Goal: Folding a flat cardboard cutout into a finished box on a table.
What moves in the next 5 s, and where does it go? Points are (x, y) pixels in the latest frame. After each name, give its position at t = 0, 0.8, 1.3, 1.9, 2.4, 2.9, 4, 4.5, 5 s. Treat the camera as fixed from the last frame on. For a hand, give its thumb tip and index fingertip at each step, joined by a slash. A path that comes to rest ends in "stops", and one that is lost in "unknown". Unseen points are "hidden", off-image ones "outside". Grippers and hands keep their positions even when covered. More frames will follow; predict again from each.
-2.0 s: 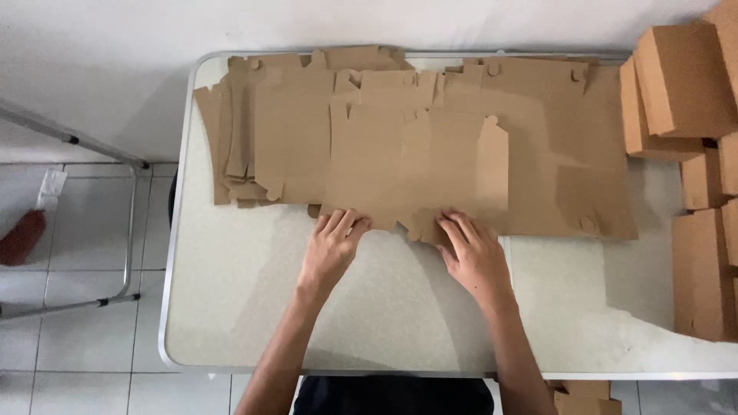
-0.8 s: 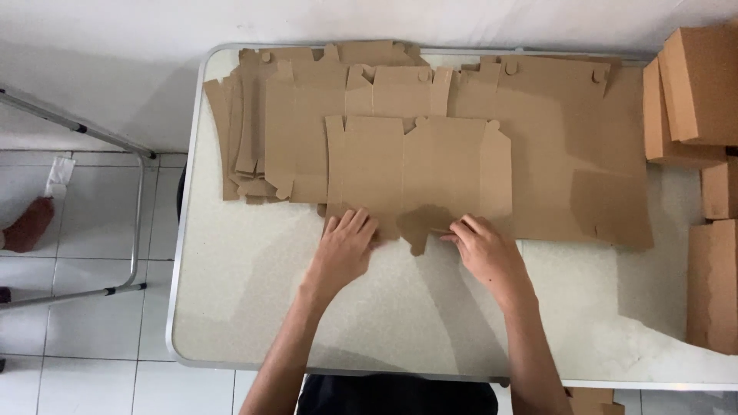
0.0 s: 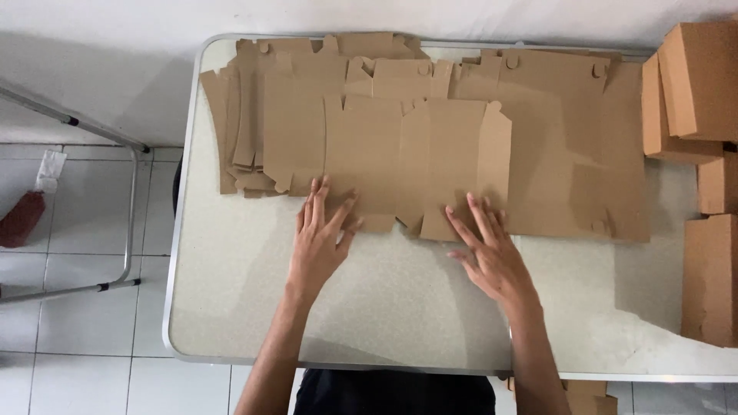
left hand: (359, 223)/(357, 194) (364, 225)/(359, 191) (369, 234)/(356, 191) (388, 221)/(392, 209) (378, 219)/(378, 216) (363, 213)/(374, 208) (381, 204)/(377, 205) (385, 215)/(377, 211) (400, 234)/(399, 210)
right hand: (446, 251)/(445, 211) (444, 245)/(444, 210) (439, 248)/(446, 210) (433, 247)/(434, 204) (452, 228)/(443, 218) (445, 203)/(450, 197) (453, 215)/(464, 198) (456, 215)/(469, 217) (438, 231)/(448, 201)

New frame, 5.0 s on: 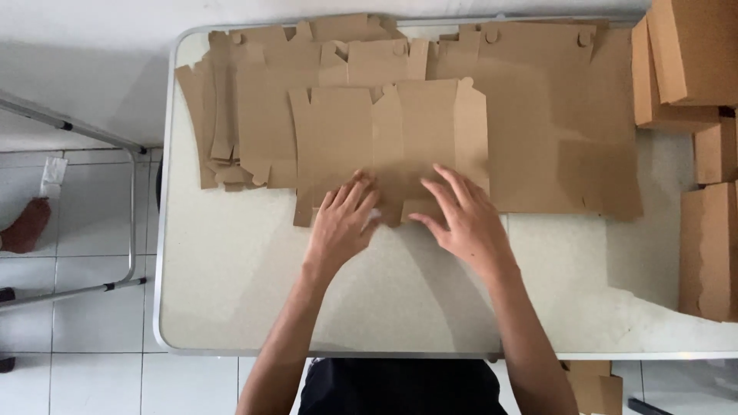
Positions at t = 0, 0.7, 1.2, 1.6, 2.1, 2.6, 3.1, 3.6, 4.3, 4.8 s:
flat brown cardboard box cutout: (390, 150) (387, 155) (386, 156) (391, 159) (379, 186) (378, 200) (387, 207) (388, 216) stops
left hand: (381, 221)/(378, 197) (386, 240)/(377, 214) (387, 214)/(385, 213) (373, 207)/(379, 189) (387, 223)/(390, 209) (344, 173)/(330, 148) (352, 171)/(353, 160) (349, 171)/(357, 169) (349, 205)/(356, 172) (352, 202)/(356, 171)
right hand: (416, 217)/(425, 185) (415, 247)/(412, 201) (416, 232)/(412, 210) (429, 222)/(420, 205) (420, 236)/(422, 217) (402, 173)/(396, 129) (422, 177)/(427, 127) (438, 163)/(434, 156) (413, 213)/(410, 176) (417, 207)/(411, 178)

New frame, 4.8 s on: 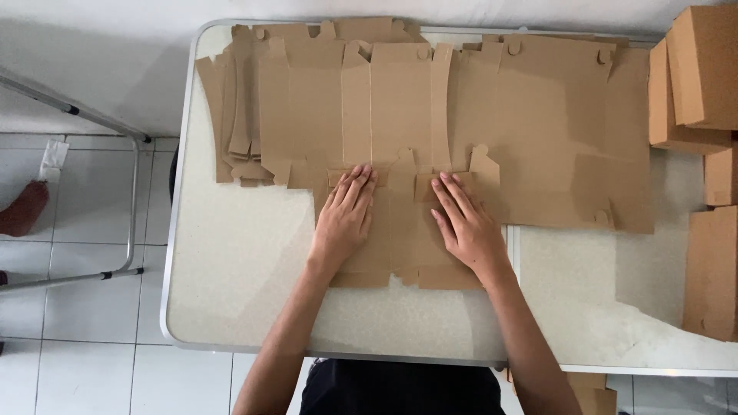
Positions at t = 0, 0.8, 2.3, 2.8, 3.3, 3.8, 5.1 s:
flat brown cardboard box cutout: (406, 225) (406, 226) (408, 219) (408, 219) (407, 218) (409, 218) (411, 204)
left hand: (368, 203)/(374, 173) (370, 201)/(376, 175) (413, 232)/(383, 170) (413, 232)/(382, 171) (413, 231)/(382, 171) (411, 230)/(383, 171) (391, 247)/(403, 239)
right hand: (433, 213)/(430, 183) (434, 213)/(435, 182) (412, 178)/(403, 136) (404, 178)/(407, 145) (403, 181)/(405, 168) (400, 205)/(396, 186) (426, 266)/(416, 246)

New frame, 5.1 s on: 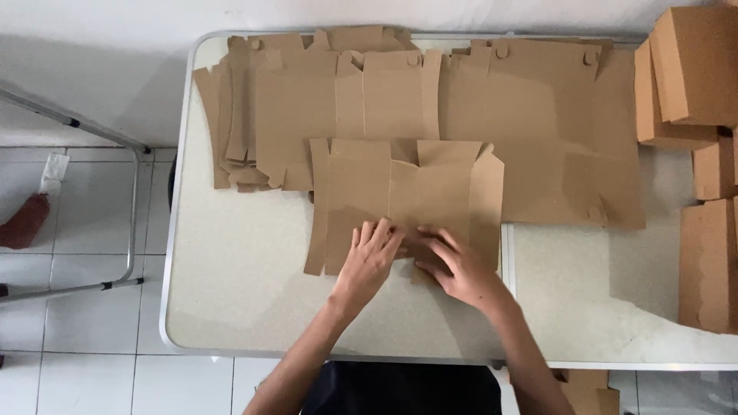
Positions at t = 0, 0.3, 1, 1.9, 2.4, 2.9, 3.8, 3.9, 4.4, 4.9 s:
flat brown cardboard box cutout: (406, 205) (404, 208) (393, 205) (393, 200) (397, 204) (398, 215) (396, 221) (398, 222) (393, 213) (388, 214)
left hand: (387, 248)/(399, 240) (406, 265)/(404, 258) (423, 279)/(416, 259) (413, 250)/(421, 237) (419, 252)/(423, 232) (417, 260)/(421, 252) (430, 275)/(428, 254) (433, 284)/(441, 263) (442, 305)/(443, 273) (447, 278)/(446, 263)
right hand: (421, 265)/(411, 245) (422, 273)/(415, 256) (449, 278)/(435, 264) (442, 242)/(452, 218) (448, 248)/(460, 223) (478, 258)/(518, 228) (473, 256)/(498, 222) (473, 254)/(495, 222) (464, 255)/(478, 224) (464, 261)/(480, 232)

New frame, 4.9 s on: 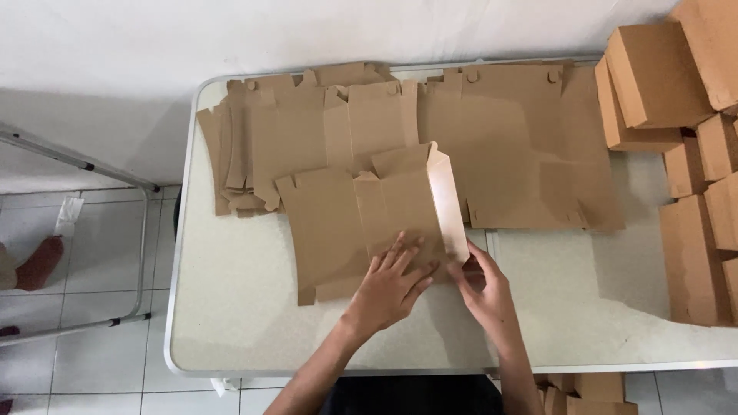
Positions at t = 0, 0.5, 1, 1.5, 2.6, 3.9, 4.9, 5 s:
left hand: (434, 282)/(434, 270) (432, 283)/(417, 236) (423, 289)/(420, 237) (422, 288)/(420, 237) (422, 289)/(419, 237) (423, 256)/(415, 242) (441, 248)/(446, 242) (445, 254)/(446, 247)
right hand: (450, 266)/(464, 238) (468, 263)/(476, 239) (474, 271)/(455, 252) (474, 268)/(464, 259) (455, 253)/(454, 237) (456, 254)/(478, 245) (468, 265)/(463, 252) (457, 259)/(462, 252)

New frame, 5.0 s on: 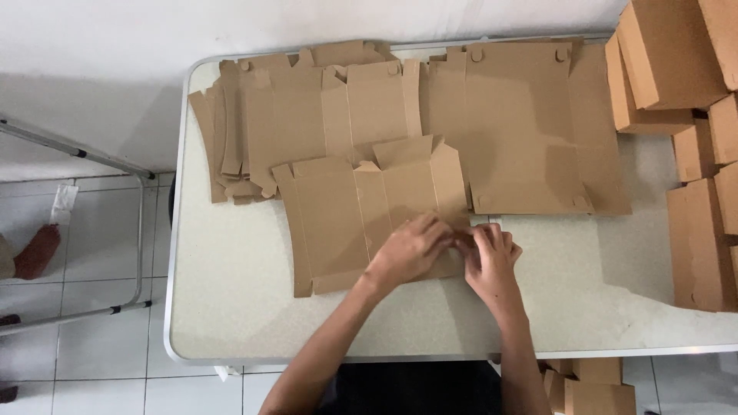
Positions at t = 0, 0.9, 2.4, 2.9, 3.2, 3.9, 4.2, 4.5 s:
flat brown cardboard box cutout: (376, 217) (380, 216) (375, 233) (373, 232) (373, 233) (382, 231) (428, 234) (428, 235)
left hand: (447, 242)/(448, 234) (405, 216)/(391, 182) (435, 206)/(447, 202) (431, 218)/(441, 203) (398, 202)/(381, 157) (374, 203)/(356, 170) (351, 205)/(350, 174) (353, 206)/(363, 187)
right hand: (460, 246)/(464, 240) (451, 249)/(453, 232) (469, 210)/(463, 200) (465, 230)/(456, 209) (448, 218)/(456, 194) (454, 195)/(453, 180) (479, 175)/(476, 152) (427, 185)/(422, 163)

